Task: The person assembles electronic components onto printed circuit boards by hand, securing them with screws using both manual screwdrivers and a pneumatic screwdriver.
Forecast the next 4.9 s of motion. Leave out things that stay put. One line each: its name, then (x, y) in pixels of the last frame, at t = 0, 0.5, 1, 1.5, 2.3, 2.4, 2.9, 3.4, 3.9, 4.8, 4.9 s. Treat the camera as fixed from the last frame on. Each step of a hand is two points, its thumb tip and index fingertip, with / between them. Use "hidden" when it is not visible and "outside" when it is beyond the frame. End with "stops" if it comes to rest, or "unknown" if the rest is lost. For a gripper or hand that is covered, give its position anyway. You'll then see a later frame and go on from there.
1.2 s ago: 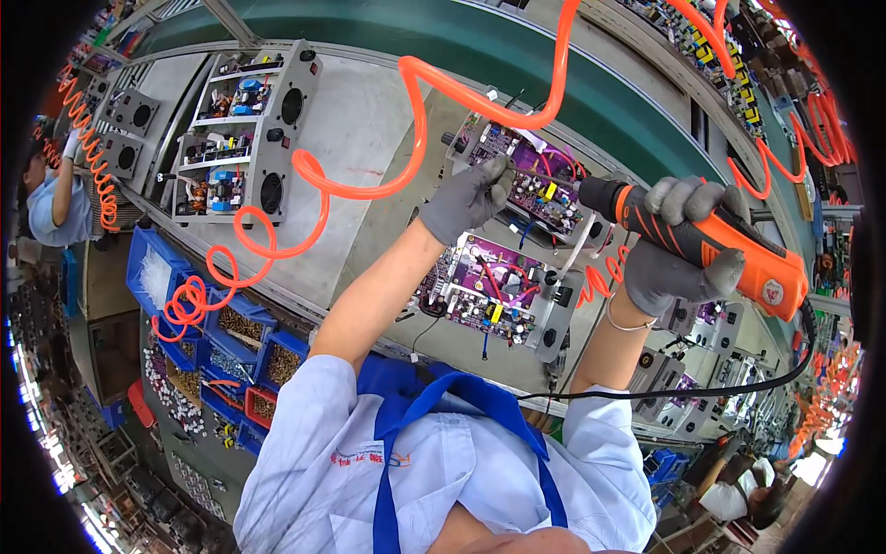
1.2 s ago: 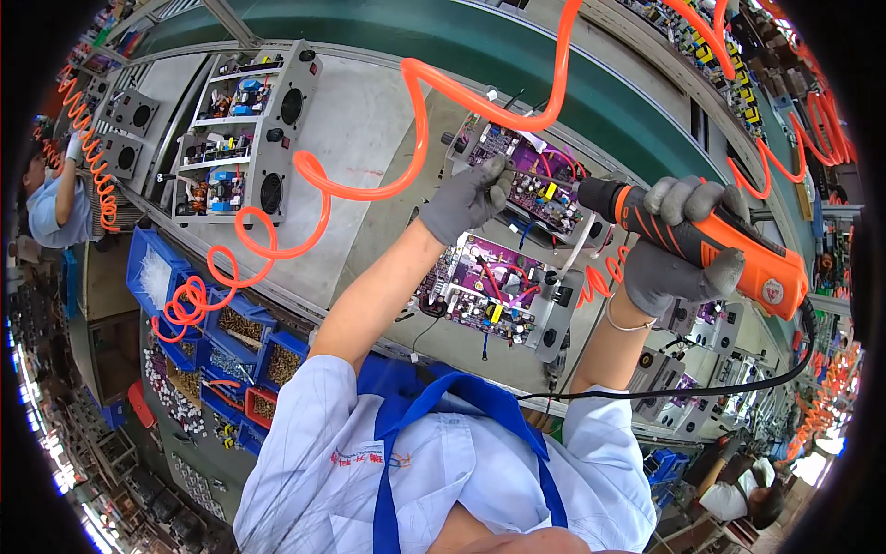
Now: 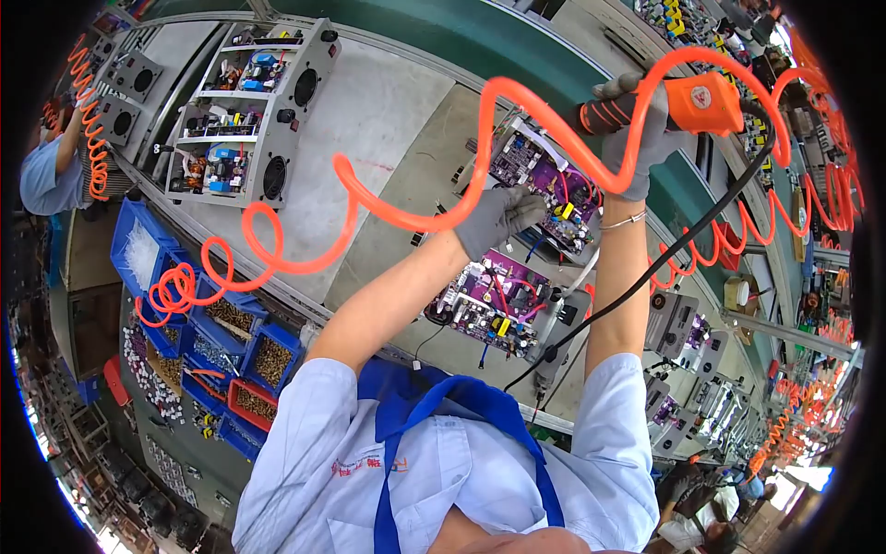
orange and black power screwdriver: (662, 107) (598, 33) (677, 94) (694, 198) (679, 223) (686, 230) (687, 239) (681, 187) (665, 100) (684, 131) (685, 139)
left hand: (518, 189)/(530, 190) (519, 188)/(529, 194) (513, 173)/(526, 177) (507, 166)/(512, 170) (499, 170)/(509, 177) (502, 169)/(508, 176) (504, 167)/(512, 177) (511, 191)/(525, 186) (511, 188)/(525, 188) (485, 160)/(503, 157) (483, 161)/(501, 161)
right hand: (649, 85)/(643, 72) (583, 7)/(576, 6) (692, 72)/(680, 64) (737, 194)/(715, 152) (726, 223)/(709, 197) (729, 228)/(711, 200) (738, 247)/(722, 203) (691, 170)/(697, 146) (651, 83)/(649, 74) (719, 113)/(688, 76) (718, 114)/(689, 80)

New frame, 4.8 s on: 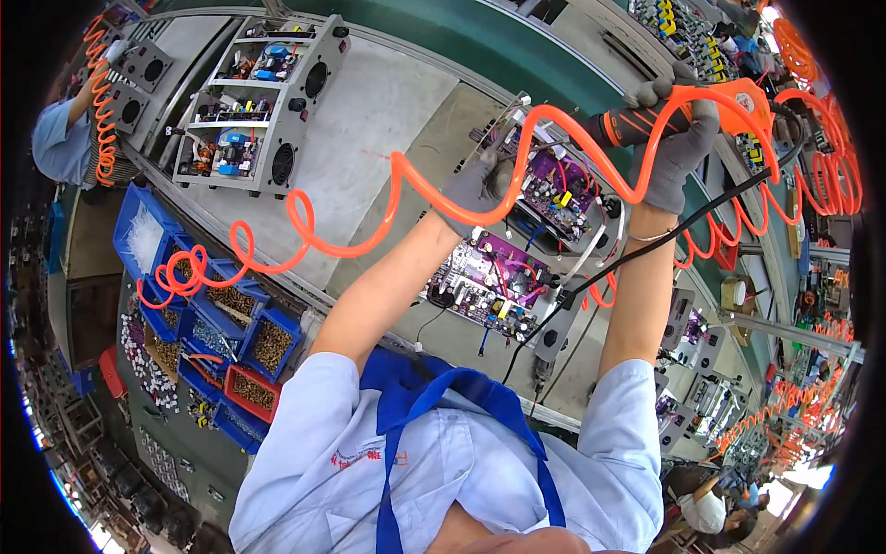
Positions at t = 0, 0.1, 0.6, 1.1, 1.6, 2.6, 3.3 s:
orange and black power screwdriver: (671, 116) (673, 124) (633, 104) (695, 244) (689, 255) (619, 135) (581, 71)
left hand: (487, 151)/(504, 148) (485, 153)/(502, 153) (475, 157)/(485, 154) (486, 173)/(496, 179) (489, 185)/(505, 196) (489, 225)/(507, 233) (463, 241)/(483, 242)
right hand: (701, 98)/(674, 68) (702, 99)/(675, 71) (654, 81)/(635, 76) (740, 246)/(722, 200) (735, 268)/(724, 203) (606, 113)/(607, 83) (566, 61)/(563, 49)

